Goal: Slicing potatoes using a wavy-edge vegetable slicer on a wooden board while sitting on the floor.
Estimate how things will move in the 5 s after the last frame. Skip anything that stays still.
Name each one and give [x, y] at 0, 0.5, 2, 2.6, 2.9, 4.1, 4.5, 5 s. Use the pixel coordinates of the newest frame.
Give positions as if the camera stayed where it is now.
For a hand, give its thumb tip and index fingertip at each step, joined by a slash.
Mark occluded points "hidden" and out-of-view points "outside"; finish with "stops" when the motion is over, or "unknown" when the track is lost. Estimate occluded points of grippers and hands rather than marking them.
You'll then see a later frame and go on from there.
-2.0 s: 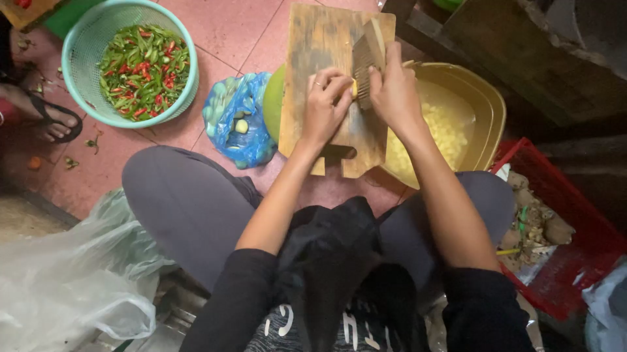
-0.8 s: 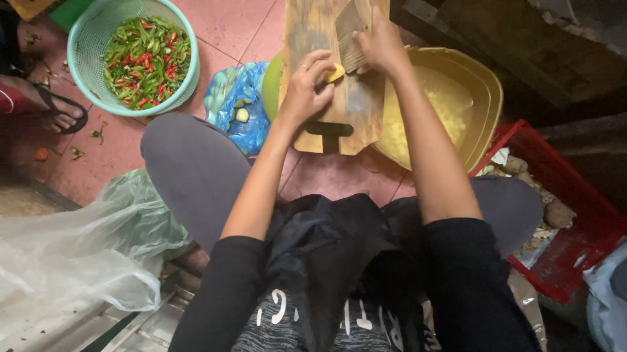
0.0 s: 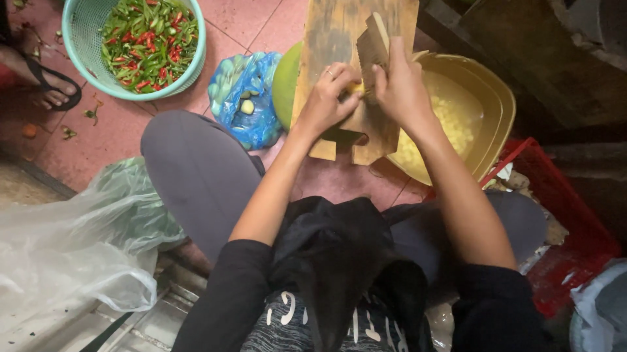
wavy-edge slicer with wooden handle: [373, 51] [368, 51] [396, 53] [346, 45] [331, 35] [441, 93] [370, 40] [348, 36]
small peeled potato piece: [356, 89] [357, 88] [355, 76] [342, 82] [346, 81] [360, 76] [355, 74] hidden
left hand: [358, 96]/[357, 79] [362, 98]/[359, 75] [351, 91]/[348, 68] [343, 89]/[343, 75] [336, 75]/[337, 58] [360, 85]/[362, 64] [355, 77]/[356, 65] [350, 77]/[350, 62]
right hand: [376, 65]/[390, 48] [371, 66]/[383, 49] [403, 54]/[417, 33] [352, 69]/[362, 52] [347, 57]/[349, 42] [442, 104]/[449, 89] [376, 57]/[386, 34] [360, 56]/[367, 41]

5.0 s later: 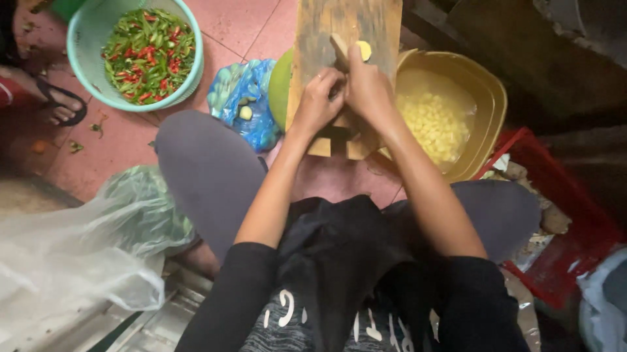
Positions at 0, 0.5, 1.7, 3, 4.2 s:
wavy-edge slicer with wooden handle: [340, 52] [534, 85] [356, 56] [550, 150] [390, 88]
small pale peeled potato: [245, 112] [245, 112] [245, 112] [240, 134] [341, 109]
left hand: [343, 90]/[343, 76] [405, 57]/[417, 35] [350, 99]/[353, 88] [243, 141]/[240, 125] [339, 101]/[330, 94]
right hand: [352, 70]/[358, 55] [531, 95]/[553, 74] [363, 79]/[368, 59] [573, 154]/[562, 160] [391, 93]/[406, 70]

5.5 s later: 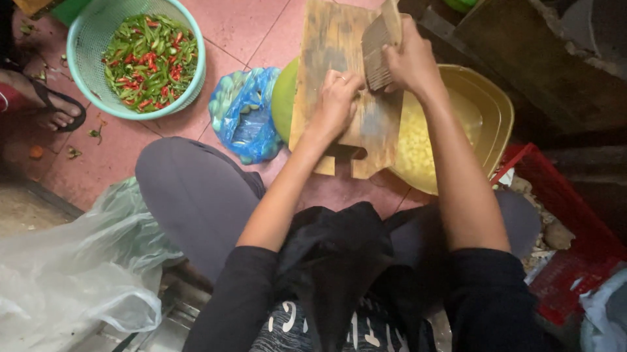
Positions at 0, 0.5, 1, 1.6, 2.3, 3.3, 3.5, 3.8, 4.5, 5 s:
wavy-edge slicer with wooden handle: [380, 45] [397, 54] [356, 64] [382, 57] [367, 74] [482, 81] [516, 83] [451, 75] [348, 53] [411, 75]
small pale peeled potato: hidden [358, 102] [355, 104] [353, 93] [355, 101] [382, 60] [372, 70] [356, 85] [358, 93] [359, 98]
left hand: [351, 99]/[359, 85] [361, 102]/[358, 87] [352, 108]/[352, 96] [347, 99]/[348, 77] [355, 111]/[354, 93] [430, 110]/[434, 93] [395, 52]/[399, 40] [362, 83]/[353, 78] [349, 91]/[352, 81] [359, 110]/[363, 89]
right hand: [383, 49]/[391, 32] [400, 59]/[411, 41] [363, 79]/[371, 61] [385, 59]/[398, 44] [376, 93]/[382, 73] [477, 97]/[494, 82] [516, 90]/[538, 79] [453, 78]/[475, 57] [361, 75]/[367, 61] [416, 72]/[424, 59]

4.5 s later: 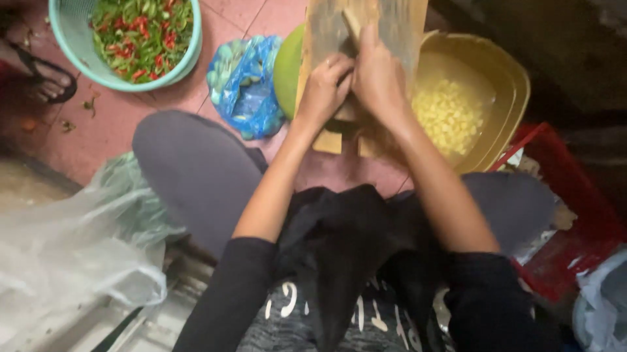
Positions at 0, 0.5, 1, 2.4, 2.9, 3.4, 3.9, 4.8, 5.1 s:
wavy-edge slicer with wooden handle: [351, 33] [417, 58] [369, 50] hidden [529, 56] [538, 84] [512, 34] [495, 13] [509, 7]
large peeled yellow potato: hidden hidden hidden outside outside [200, 11] [193, 22] hidden [88, 61]
blue plastic bag of peeled vegetables: [245, 86] [245, 86] [245, 86] [228, 51] [224, 73] stops
left hand: [350, 75]/[354, 65] [361, 95]/[366, 73] [358, 93]/[360, 76] [252, 84]/[250, 77] [256, 87]/[249, 79] [271, 75]/[268, 73] [213, 43]/[231, 52] [230, 18]/outside [132, 81]/[105, 67]
right hand: [364, 57]/[370, 42] [422, 56]/[432, 40] [376, 68]/[387, 51] unknown

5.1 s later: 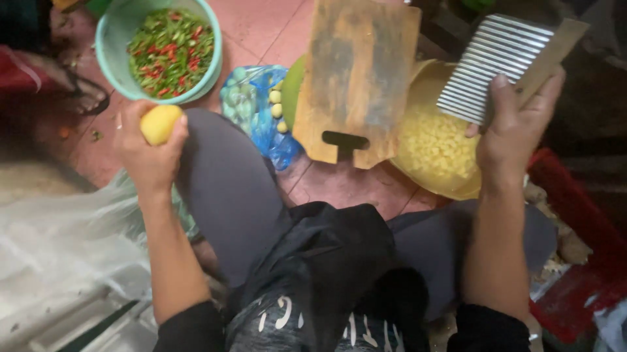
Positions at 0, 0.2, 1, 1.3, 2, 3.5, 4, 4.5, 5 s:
wavy-edge slicer with wooden handle: [505, 70] [506, 63] [503, 63] [452, 82] [384, 45] [381, 60] [374, 94] [392, 73] [379, 69]
large peeled yellow potato: [161, 124] [118, 144] [126, 91] [352, 75] [354, 63] [354, 73] [346, 49] stops
left hand: [177, 120]/[158, 108] [150, 111]/[165, 102] [139, 77]/[140, 68] [350, 69]/[348, 61] [361, 77]/[354, 60] [366, 81]/[353, 52] [303, 58]/[297, 45] [373, 107]/[373, 95] [372, 105]/[373, 97]
right hand: [500, 78]/[526, 58] [503, 79]/[538, 51] [504, 72]/[530, 47] [456, 93]/[472, 75] [387, 51]/[398, 25] [386, 66]/[394, 46] [387, 91]/[396, 71] [397, 87]/[405, 62] [381, 90]/[390, 73]

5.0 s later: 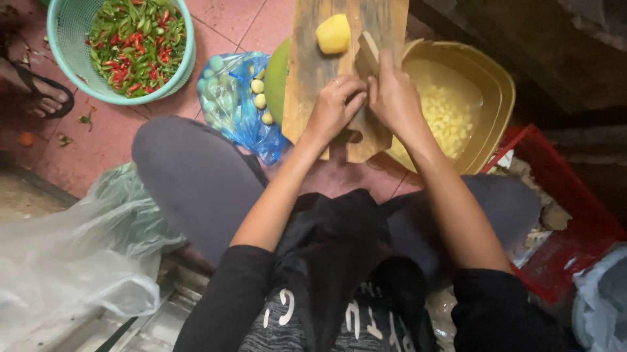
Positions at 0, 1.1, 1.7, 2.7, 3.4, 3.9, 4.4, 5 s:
wavy-edge slicer with wooden handle: [367, 57] [383, 58] [527, 56] [423, 56] [360, 34] [352, 41] [379, 20] [359, 42]
large peeled yellow potato: [333, 34] [333, 34] [333, 34] [351, 74] [351, 70] [346, 69] [353, 79] [347, 73]
left hand: [361, 97]/[361, 89] [369, 99]/[370, 83] [441, 101]/[451, 88] [358, 93]/[350, 51] [353, 81]/[351, 71] [349, 78]/[347, 69] stops
right hand: [370, 80]/[379, 61] [386, 73]/[398, 53] [522, 65]/[545, 46] [422, 64]/[439, 39] [366, 57]/[375, 32] [358, 62]/[365, 44] [387, 12]/outside [366, 54]/[377, 32]

